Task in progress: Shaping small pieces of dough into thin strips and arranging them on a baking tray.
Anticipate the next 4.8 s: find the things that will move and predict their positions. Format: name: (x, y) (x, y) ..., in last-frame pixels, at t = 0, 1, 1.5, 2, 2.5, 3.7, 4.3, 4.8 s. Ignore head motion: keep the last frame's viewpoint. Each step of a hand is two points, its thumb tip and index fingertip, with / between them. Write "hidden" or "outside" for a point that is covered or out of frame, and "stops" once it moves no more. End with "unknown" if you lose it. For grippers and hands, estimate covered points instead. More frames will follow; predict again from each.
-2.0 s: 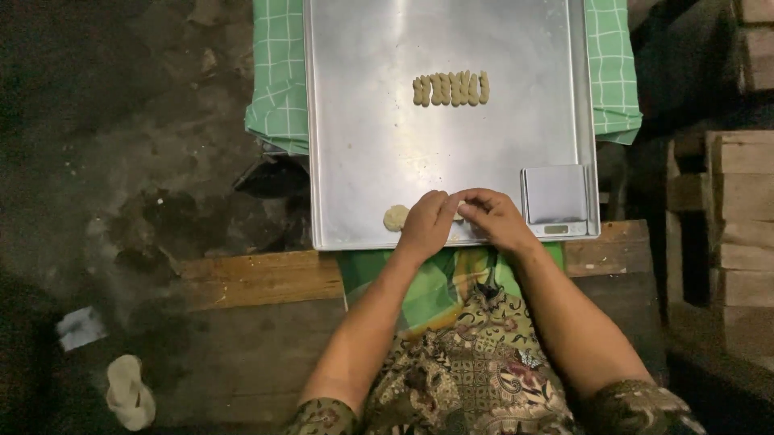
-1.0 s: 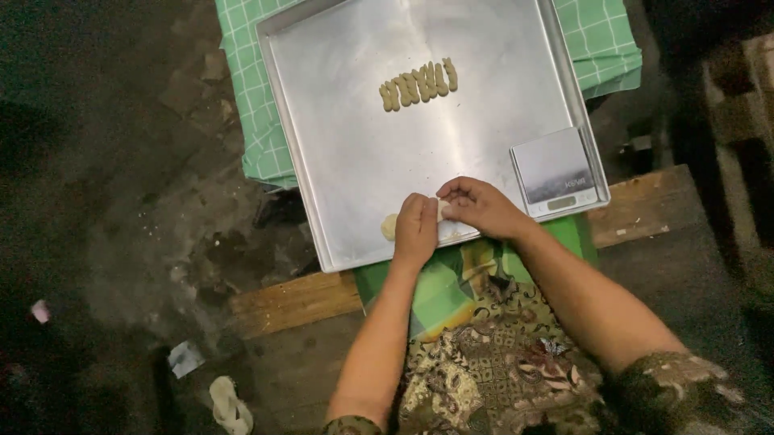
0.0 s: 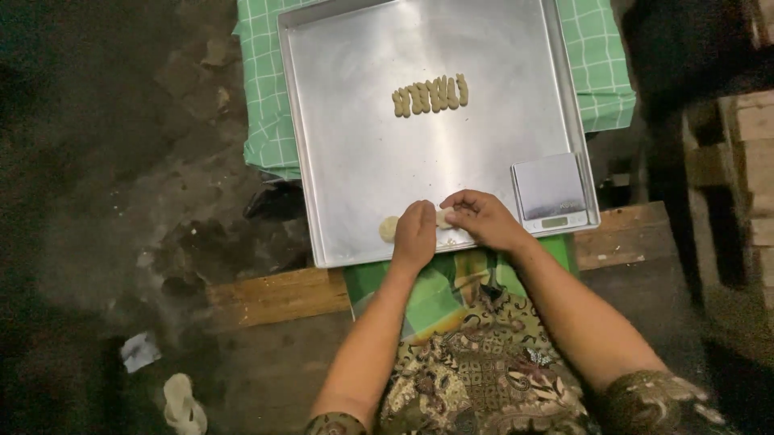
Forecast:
left hand: (426, 201)/(432, 226) (436, 204)/(431, 222) (429, 201)/(434, 200) (441, 209)/(440, 199) (441, 208)/(441, 206) (436, 210)/(435, 200) (438, 211)/(431, 192) (442, 213)/(440, 203)
right hand: (446, 216)/(443, 205) (440, 224)/(444, 192) (443, 216)/(447, 184) (452, 203)/(449, 203) (455, 193)/(448, 201) (452, 195)/(444, 194) (447, 199)/(445, 199) (447, 203)/(448, 199)

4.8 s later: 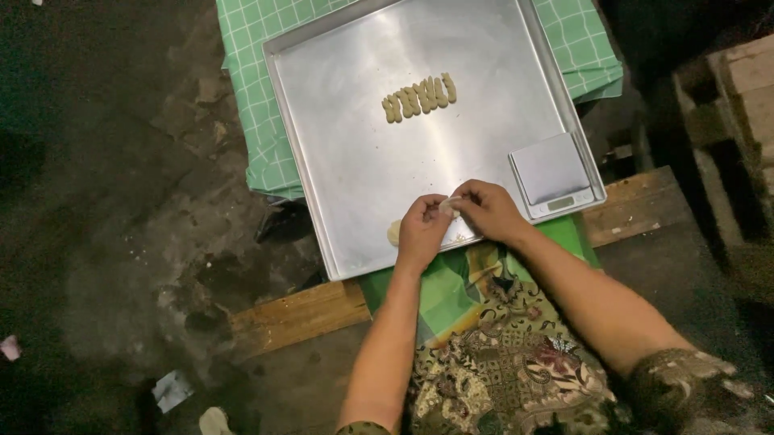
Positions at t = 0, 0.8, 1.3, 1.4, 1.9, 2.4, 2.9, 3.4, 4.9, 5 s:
left hand: (449, 211)/(445, 201) (444, 208)/(443, 203) (441, 209)/(428, 188) (439, 206)/(423, 186) (444, 210)/(445, 199) (441, 210)/(438, 202) (435, 206)/(433, 199) (440, 210)/(437, 199) (433, 202)/(444, 226) (440, 204)/(445, 229)

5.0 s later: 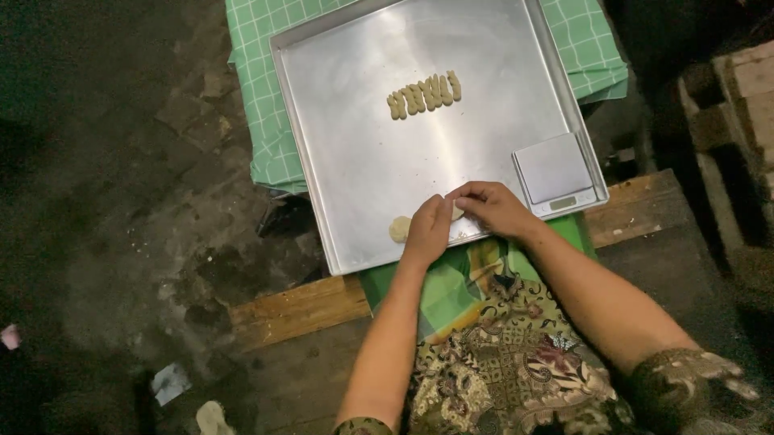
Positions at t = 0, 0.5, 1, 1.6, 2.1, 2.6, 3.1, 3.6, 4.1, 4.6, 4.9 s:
left hand: (445, 197)/(449, 223) (441, 196)/(444, 219) (436, 195)/(442, 216) (443, 197)/(445, 216) (440, 196)/(442, 214) (441, 192)/(444, 212) (447, 196)/(449, 208) (446, 200)/(448, 206) (451, 199)/(452, 198) stops

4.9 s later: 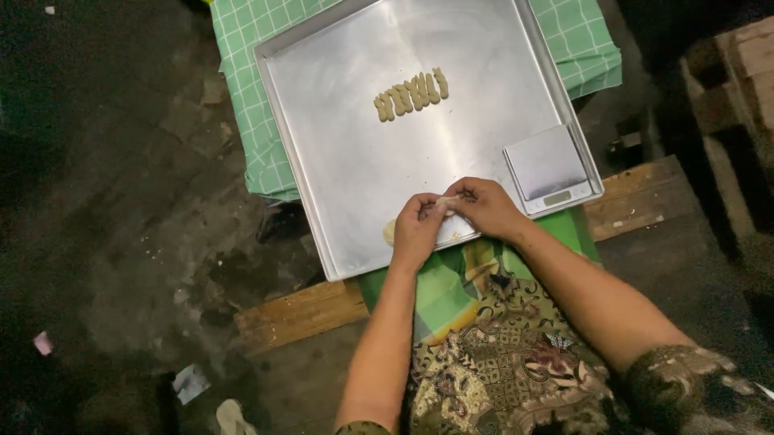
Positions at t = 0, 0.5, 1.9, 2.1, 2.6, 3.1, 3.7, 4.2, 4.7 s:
right hand: (444, 202)/(445, 193) (441, 198)/(438, 195) (447, 196)/(445, 197) (449, 187)/(440, 187) (444, 195)/(443, 193) (444, 196)/(443, 196) (442, 199)/(439, 196) (442, 197)/(441, 196) (444, 188)/(439, 186)

